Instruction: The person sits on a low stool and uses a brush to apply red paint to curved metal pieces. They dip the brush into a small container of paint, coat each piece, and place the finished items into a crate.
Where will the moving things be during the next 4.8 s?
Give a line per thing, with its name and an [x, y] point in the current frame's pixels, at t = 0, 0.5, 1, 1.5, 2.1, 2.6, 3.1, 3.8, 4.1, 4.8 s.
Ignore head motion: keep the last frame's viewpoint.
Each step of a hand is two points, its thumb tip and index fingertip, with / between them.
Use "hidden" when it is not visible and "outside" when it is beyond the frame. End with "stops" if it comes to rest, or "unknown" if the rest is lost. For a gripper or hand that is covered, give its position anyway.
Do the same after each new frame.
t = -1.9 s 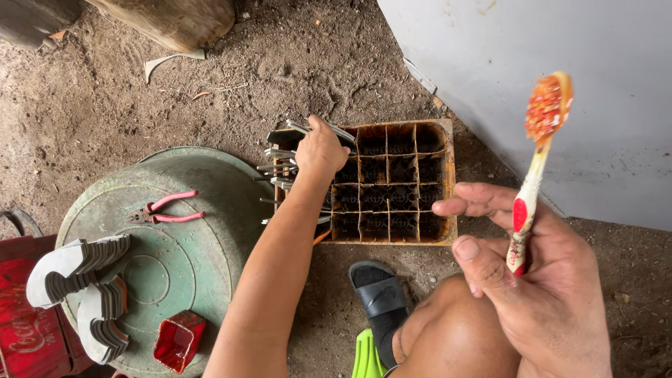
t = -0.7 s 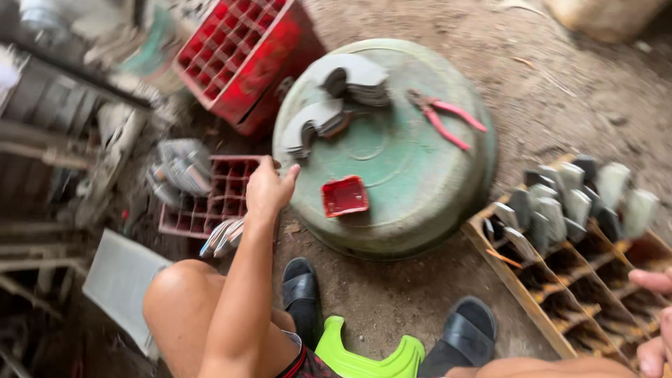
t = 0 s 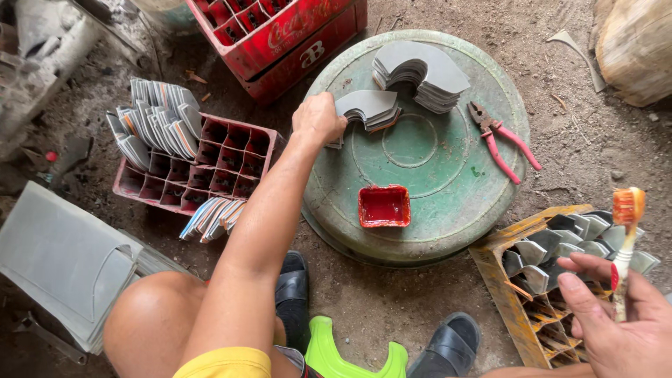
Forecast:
red and white toothbrush: [624, 255] [486, 200] [433, 210] [479, 206] [494, 184] [462, 160] [449, 208] [410, 217] [418, 218] [402, 247]
bunch of curved gray metal pieces: [355, 101] [353, 160] [371, 246] [370, 246] [358, 236] [369, 230] [414, 248] [313, 252] [309, 250] [309, 246]
single curved gray metal piece: hidden hidden hidden [405, 321] [440, 242] [444, 235] stops
left hand: [340, 121]/[328, 111] [342, 197]/[324, 189] [384, 286]/[353, 281] [345, 258]/[350, 255] [353, 248]/[352, 248] [349, 251]/[358, 248] [404, 291]/[404, 270] [311, 289]/[304, 268] [301, 279]/[300, 265] [308, 284]/[301, 261]
right hand: [567, 279]/[576, 260] [454, 227]/[454, 216] [399, 237]/[401, 230] [445, 224]/[449, 227] [461, 207]/[464, 207] [438, 190]/[445, 175] [422, 240]/[421, 206] [416, 225]/[412, 214] [421, 226]/[421, 216] [408, 246]/[410, 243]

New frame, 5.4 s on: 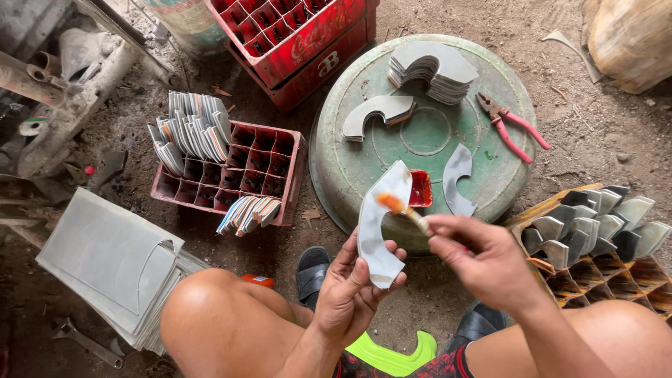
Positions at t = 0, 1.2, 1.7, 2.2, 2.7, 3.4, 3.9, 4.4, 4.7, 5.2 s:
red and white toothbrush: [423, 225] [459, 189] [451, 248] [469, 201] [422, 269] [413, 257] [438, 206] [446, 202] [483, 189] [439, 233]
bunch of curved gray metal pieces: [373, 223] [375, 223] [372, 222] [376, 225] [381, 230] [378, 224] [375, 223] [368, 220] [396, 223] [410, 197]
left hand: [360, 261]/[365, 226] [359, 281]/[363, 241] [352, 277]/[358, 240] [358, 273]/[366, 232] [356, 272]/[369, 231] [355, 274]/[366, 230] [360, 282]/[363, 234] [356, 284]/[356, 237] [371, 288]/[376, 244] [369, 248]/[379, 221]
right hand: [435, 244]/[430, 225] [463, 208]/[463, 186] [464, 253]/[454, 235] [478, 226]/[476, 203] [439, 278]/[421, 262] [429, 266]/[416, 246] [447, 224]/[444, 203] [453, 223]/[451, 200] [489, 207]/[489, 184] [458, 249]/[444, 228]

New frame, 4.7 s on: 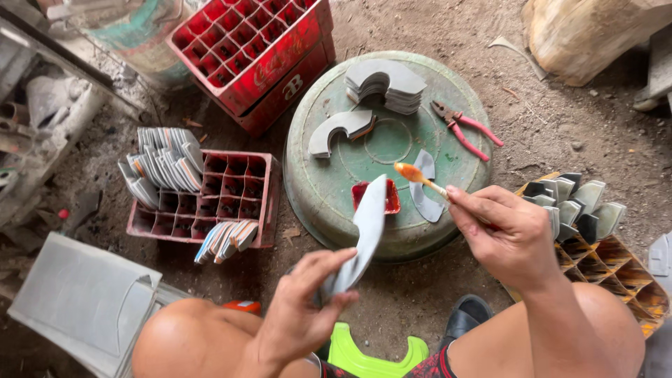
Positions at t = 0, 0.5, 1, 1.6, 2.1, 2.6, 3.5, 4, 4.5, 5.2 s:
red and white toothbrush: [443, 192] [409, 237] [408, 227] [428, 190] [443, 178] [418, 190] [409, 230] [408, 209] [394, 227] [410, 201]
bunch of curved gray metal pieces: [368, 231] [378, 206] [374, 203] [373, 201] [384, 209] [376, 210] [374, 209] [376, 215] [358, 198] [352, 200]
left hand: [349, 297]/[349, 254] [344, 258]/[349, 231] [349, 254]/[343, 225] [349, 255]/[335, 229] [350, 262]/[344, 233] [347, 261]/[341, 229] [344, 262]/[339, 230] [344, 264]/[342, 233] [344, 254]/[324, 219] [348, 253]/[315, 208]
right hand: [451, 209]/[448, 187] [429, 251]/[413, 232] [425, 240]/[415, 222] [440, 214]/[433, 193] [454, 196]/[449, 176] [424, 212]/[419, 195] [425, 239]/[413, 223] [423, 231]/[414, 212] [410, 244]/[399, 226] [427, 223]/[423, 197]

